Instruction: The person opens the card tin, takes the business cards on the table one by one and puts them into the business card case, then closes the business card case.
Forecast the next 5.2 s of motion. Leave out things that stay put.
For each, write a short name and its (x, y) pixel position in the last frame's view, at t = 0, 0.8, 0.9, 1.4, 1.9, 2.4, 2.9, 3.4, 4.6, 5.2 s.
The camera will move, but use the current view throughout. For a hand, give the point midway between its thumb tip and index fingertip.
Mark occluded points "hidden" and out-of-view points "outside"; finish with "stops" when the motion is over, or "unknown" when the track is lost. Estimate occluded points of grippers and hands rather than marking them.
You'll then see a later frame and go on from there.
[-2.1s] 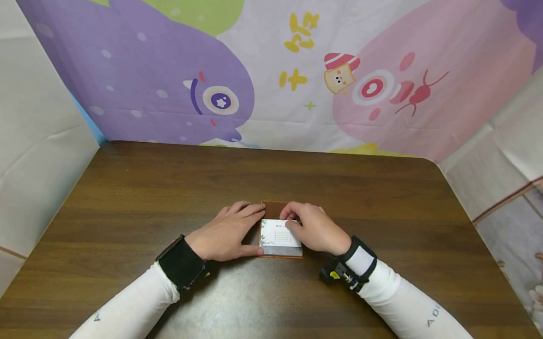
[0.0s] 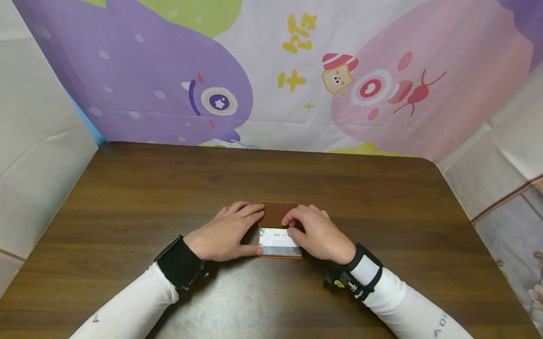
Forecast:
left hand: (262, 228) (260, 212) (259, 208) (258, 203) (258, 203) (258, 202) (259, 204) (259, 206) (258, 222) (261, 225)
right hand: (283, 225) (296, 228) (296, 229) (295, 232) (295, 235) (295, 235) (297, 236) (299, 230) (297, 227) (293, 229)

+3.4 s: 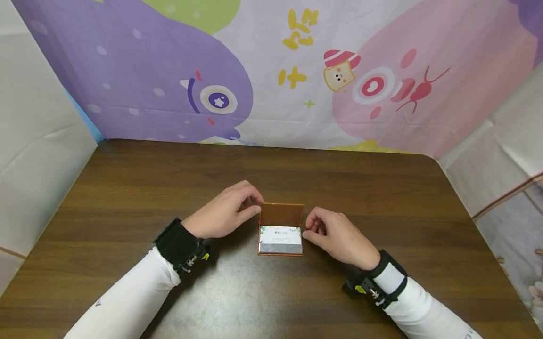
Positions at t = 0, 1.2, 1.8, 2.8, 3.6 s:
left hand: (260, 206) (259, 222) (263, 225) (263, 235) unknown
right hand: (301, 229) (299, 226) (294, 228) (291, 235) unknown

